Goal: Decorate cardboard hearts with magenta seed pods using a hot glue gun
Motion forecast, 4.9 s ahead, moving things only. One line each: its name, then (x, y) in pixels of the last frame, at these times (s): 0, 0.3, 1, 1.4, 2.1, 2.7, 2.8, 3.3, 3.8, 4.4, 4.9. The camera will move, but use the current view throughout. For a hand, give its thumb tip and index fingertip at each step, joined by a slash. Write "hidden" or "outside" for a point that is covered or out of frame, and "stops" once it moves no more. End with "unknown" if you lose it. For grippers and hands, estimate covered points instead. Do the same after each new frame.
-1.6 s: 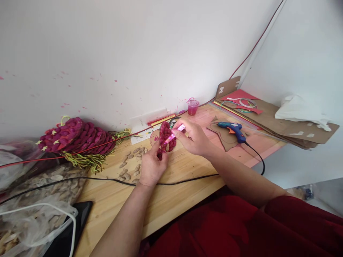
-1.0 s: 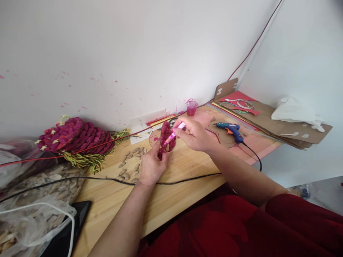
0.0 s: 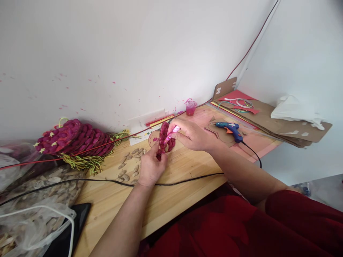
left hand: (163, 153)/(163, 141) (163, 153)/(162, 141) (162, 152)/(163, 144) (162, 152)/(163, 145) (162, 152)/(163, 144) (162, 152)/(163, 143) (162, 152)/(163, 143) (161, 151)/(162, 142) (161, 151)/(163, 146) stops
right hand: (171, 134)/(171, 136) (172, 133)/(172, 134) (176, 132)/(174, 131) (175, 133)/(175, 133) (174, 137)/(174, 137) (175, 136)/(174, 137) (175, 136)/(174, 137) (176, 134)/(176, 134) (177, 131)/(177, 132) stops

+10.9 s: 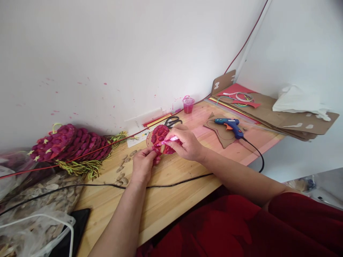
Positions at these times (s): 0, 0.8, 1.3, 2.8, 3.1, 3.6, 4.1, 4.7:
pink paint brush pen: (170, 141) (185, 118) (193, 90) (175, 135) (173, 141) (175, 141) (177, 137) (174, 146)
right hand: (168, 141)/(167, 141) (185, 114)/(185, 115) (190, 90)/(192, 92) (172, 132)/(174, 132) (172, 139)/(173, 139) (174, 140)/(174, 140) (175, 137)/(176, 137) (172, 147)/(172, 148)

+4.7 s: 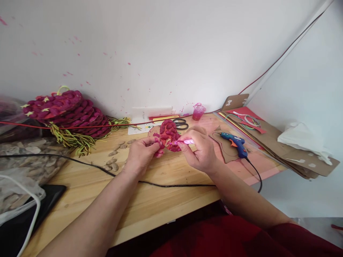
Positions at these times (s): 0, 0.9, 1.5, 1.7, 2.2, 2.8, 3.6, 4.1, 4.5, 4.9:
pink paint brush pen: (182, 142) (178, 147) (178, 147) (178, 148) (177, 147) (175, 148) (178, 145) (180, 142) (181, 139) (180, 142)
right hand: (180, 143)/(180, 144) (174, 150)/(175, 150) (175, 149)/(175, 150) (175, 149)/(176, 150) (175, 148)/(175, 149) (172, 150)/(172, 151) (176, 145)/(176, 146) (179, 141)/(179, 143) (181, 139)/(181, 140) (179, 141)/(179, 142)

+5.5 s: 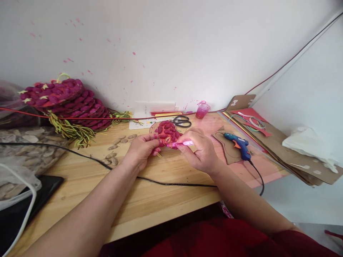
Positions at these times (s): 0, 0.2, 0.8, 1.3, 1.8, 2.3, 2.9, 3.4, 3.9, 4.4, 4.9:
pink paint brush pen: (182, 144) (185, 140) (186, 139) (186, 140) (187, 137) (186, 140) (188, 135) stops
right hand: (179, 144)/(179, 146) (183, 140)/(183, 141) (185, 139)/(184, 139) (185, 140)/(185, 139) (186, 138)/(186, 138) (184, 139)/(184, 139) (188, 136)/(187, 136) (188, 137)/(187, 136) (188, 136)/(188, 135) (188, 136)/(188, 135) (185, 138)/(185, 139)

